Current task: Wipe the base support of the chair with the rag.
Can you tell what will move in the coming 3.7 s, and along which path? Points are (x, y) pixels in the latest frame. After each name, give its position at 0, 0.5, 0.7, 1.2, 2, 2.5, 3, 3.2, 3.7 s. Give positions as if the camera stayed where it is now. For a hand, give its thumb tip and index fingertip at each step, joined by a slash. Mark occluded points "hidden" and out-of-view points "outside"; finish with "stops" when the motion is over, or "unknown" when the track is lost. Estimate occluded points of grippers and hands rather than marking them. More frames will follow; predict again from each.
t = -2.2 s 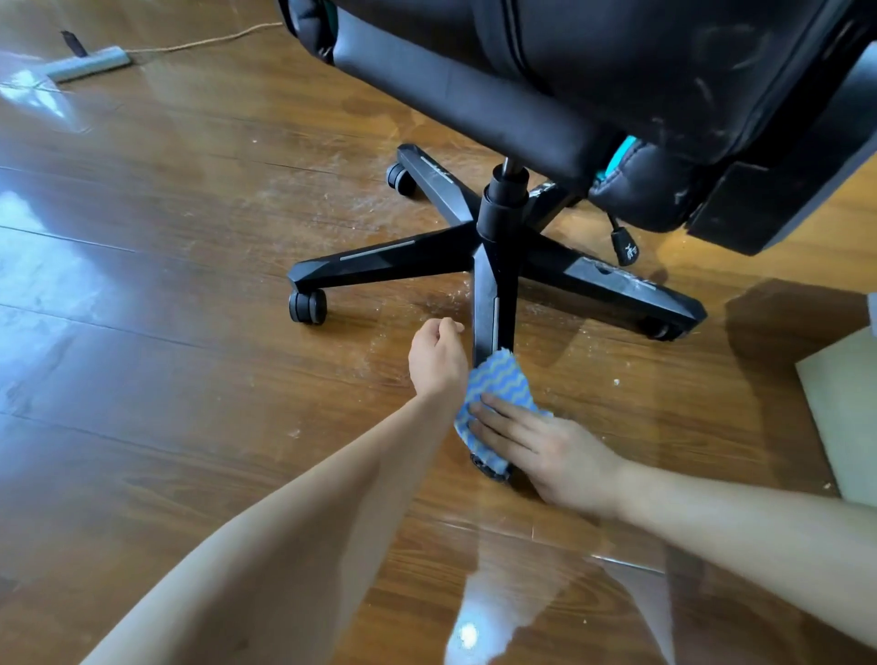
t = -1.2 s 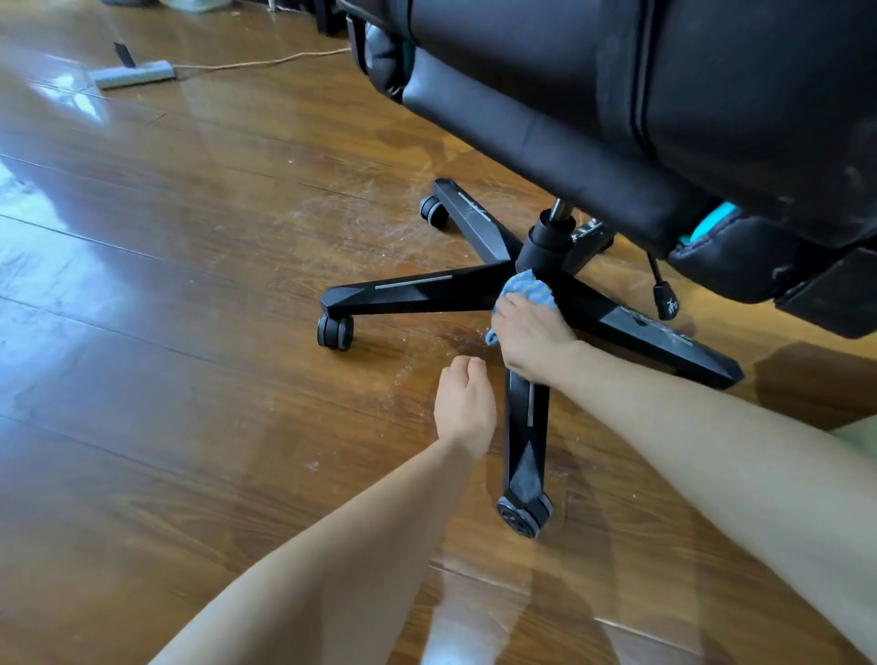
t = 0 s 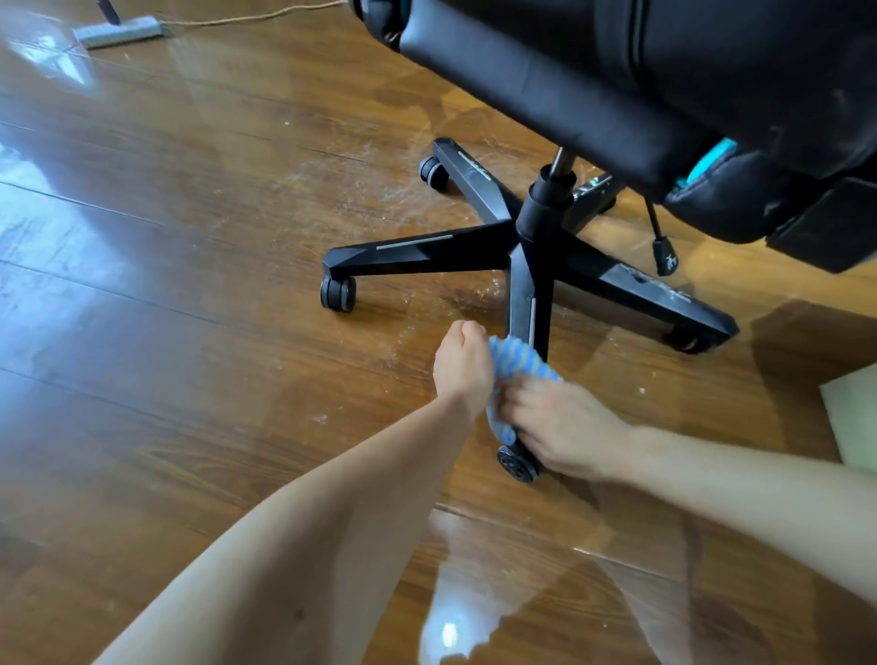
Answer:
blue and white zigzag rag: (515, 367) (523, 370) (521, 418) (532, 365) (550, 311) (559, 275) (546, 249) (538, 272) (543, 250)
left hand: (466, 330)/(486, 333) (471, 327)/(487, 327) (478, 319)/(493, 320) (480, 336)/(496, 330) (523, 312)/(510, 288) (519, 311)/(502, 289) (520, 311)/(505, 289) (520, 319)/(510, 293) (520, 313)/(505, 287)
right hand: (521, 420)/(506, 419) (547, 423)/(504, 406) (565, 471)/(510, 447) (545, 416)/(522, 372) (556, 342)/(550, 315) (559, 290)/(549, 294) (547, 276)/(546, 248) (539, 307)/(531, 272) (546, 274)/(535, 243)

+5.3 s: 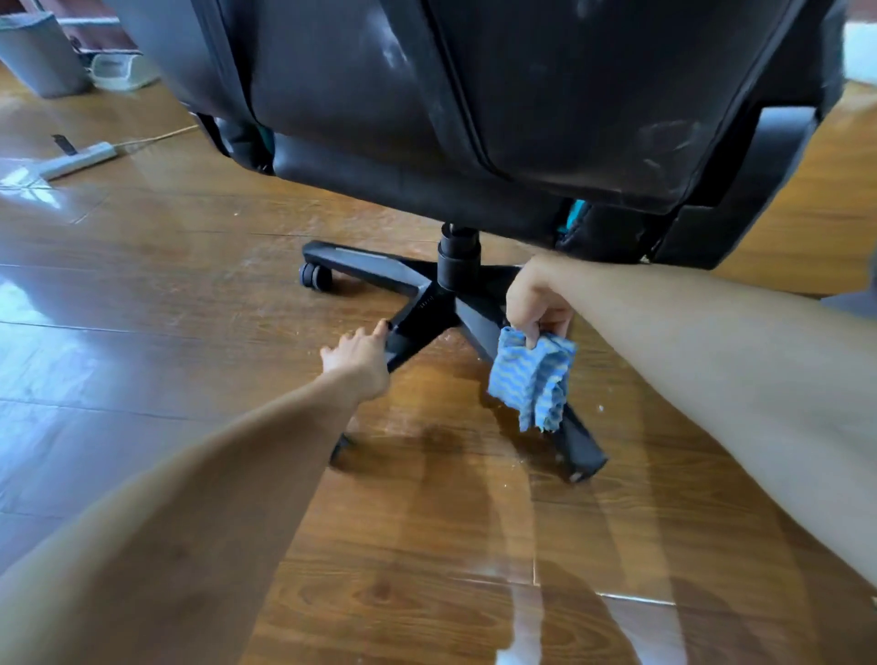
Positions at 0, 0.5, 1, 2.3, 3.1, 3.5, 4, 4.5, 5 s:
blue and white zigzag rag: hidden hidden (495, 277) (467, 305) (460, 327) (459, 319) (458, 365) (458, 384) (460, 389)

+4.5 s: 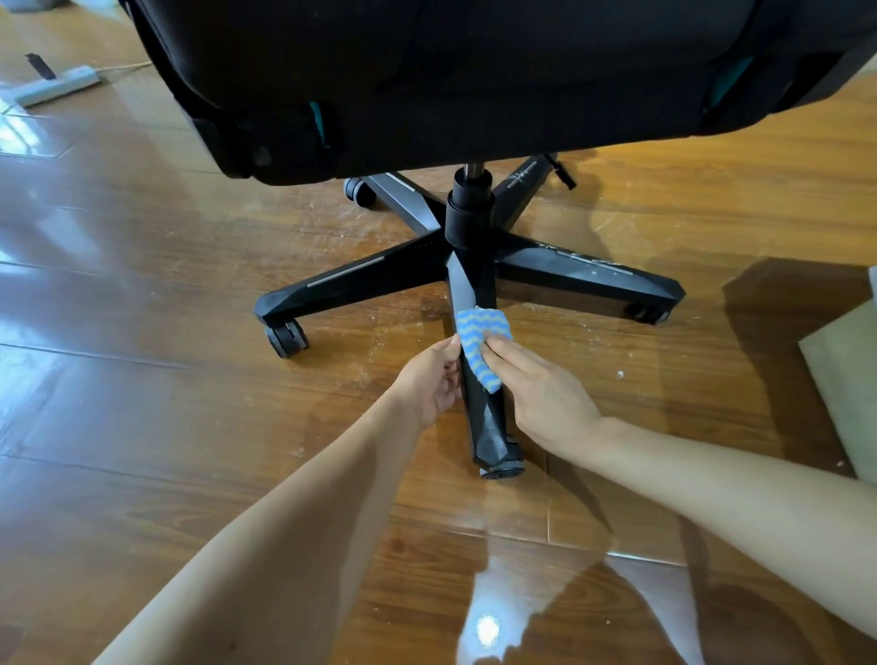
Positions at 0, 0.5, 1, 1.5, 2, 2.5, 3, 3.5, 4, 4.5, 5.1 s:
blue and white zigzag rag: (481, 343) (483, 348) (486, 323) (486, 294) (478, 342) (479, 392) (486, 415) (477, 372) (467, 288) (460, 253) (461, 255)
left hand: (459, 345)/(474, 342) (460, 349)/(471, 345) (463, 356)/(467, 360) (468, 349)/(473, 350) (457, 362)/(471, 355) (444, 356)/(464, 357) (444, 349)/(464, 358) (442, 347)/(465, 362) (439, 328)/(454, 342) (432, 326)/(454, 341) (430, 335)/(451, 348)
right hand: (527, 391)/(487, 352) (527, 395)/(490, 350) (529, 378)/(493, 326) (526, 341)/(494, 298) (502, 379)/(468, 344) (503, 440)/(468, 409) (512, 467)/(492, 424) (482, 416)/(463, 384) (470, 312)/(464, 281) (458, 280)/(446, 243) (444, 307)/(446, 275)

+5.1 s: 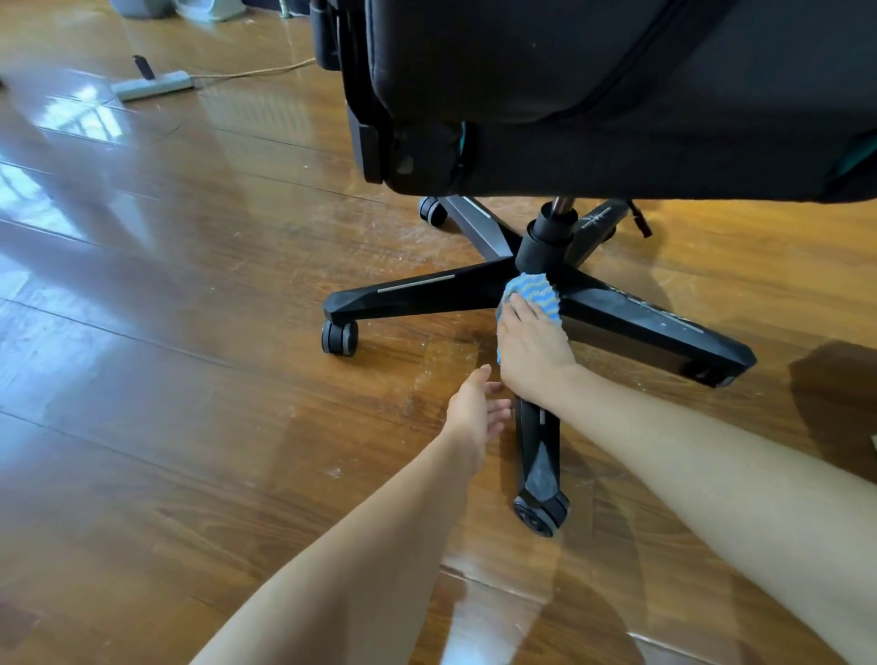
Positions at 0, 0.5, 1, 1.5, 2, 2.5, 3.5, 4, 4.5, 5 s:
blue and white zigzag rag: (529, 298) (525, 305) (527, 363) (535, 414) (554, 462) (561, 350) (563, 309) (572, 318) (571, 320) (611, 382)
left hand: (488, 373)/(507, 390) (481, 379)/(497, 389) (474, 378)/(482, 386) (483, 375)/(490, 383) (511, 379)/(519, 381) (518, 374)/(510, 348) (517, 358)/(512, 338) (516, 361)/(511, 338) (516, 358)/(510, 339) (560, 399)/(511, 349)
right hand: (505, 347)/(509, 315) (508, 355)/(510, 341) (519, 412)/(513, 393) (547, 451)/(526, 418) (553, 503)/(564, 451) (561, 367)/(568, 350) (555, 333)/(562, 310) (562, 329)/(556, 338) (567, 346)/(559, 354) (642, 388)/(634, 389)

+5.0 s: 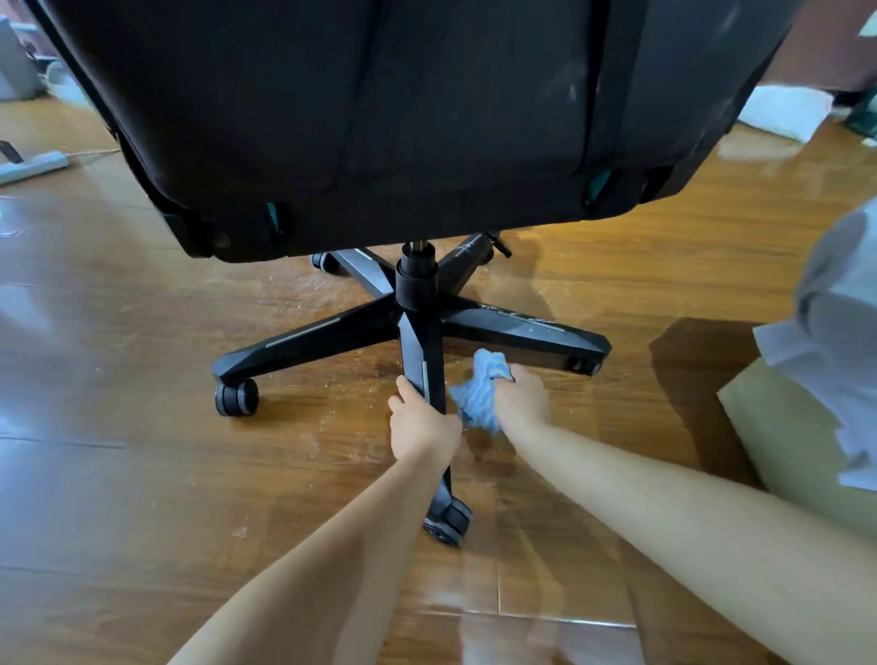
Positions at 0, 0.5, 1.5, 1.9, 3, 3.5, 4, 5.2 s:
blue and white zigzag rag: (481, 389) (467, 377) (521, 326) (522, 303) (471, 326) (480, 324) (471, 334) (466, 389)
black wheeled gaming chair: (417, 273) (422, 279) (473, 268) (471, 269) (463, 269) stops
left hand: (444, 413)/(397, 375) (451, 433)/(400, 383) (390, 385)/(405, 356) (476, 400)/(488, 421) (457, 407)/(463, 421) (459, 405)/(461, 426) (459, 405)/(466, 423) (453, 416)/(454, 430)
right hand: (508, 390)/(499, 391) (481, 383)/(478, 379) (552, 315)/(545, 322) (546, 299)/(542, 290) (474, 352)/(468, 330) (488, 351)/(478, 330) (474, 361)/(473, 344) (487, 422)/(465, 394)

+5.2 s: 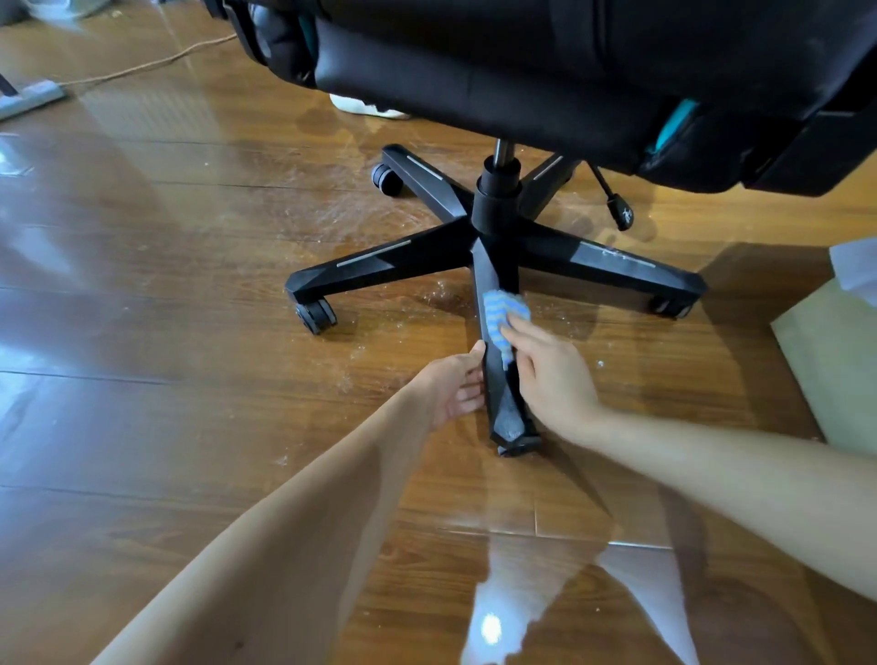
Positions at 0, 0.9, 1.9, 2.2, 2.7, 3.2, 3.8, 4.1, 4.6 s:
blue and white zigzag rag: (503, 319) (497, 340) (497, 331) (500, 399) (501, 384) (482, 268) (484, 264) (478, 259) (479, 267)
left hand: (488, 348)/(488, 363) (461, 364)/(481, 369) (464, 344)/(471, 354) (457, 343)/(469, 353) (449, 346)/(471, 359) (432, 355)/(459, 366) (441, 343)/(472, 353) stops
right hand: (526, 353)/(502, 324) (524, 393)/(488, 369) (528, 373)/(486, 357) (555, 432)/(500, 428) (526, 424)/(497, 422) (485, 312)/(480, 309) (467, 311)/(468, 302) (469, 308)/(475, 299) (479, 312)/(481, 306)

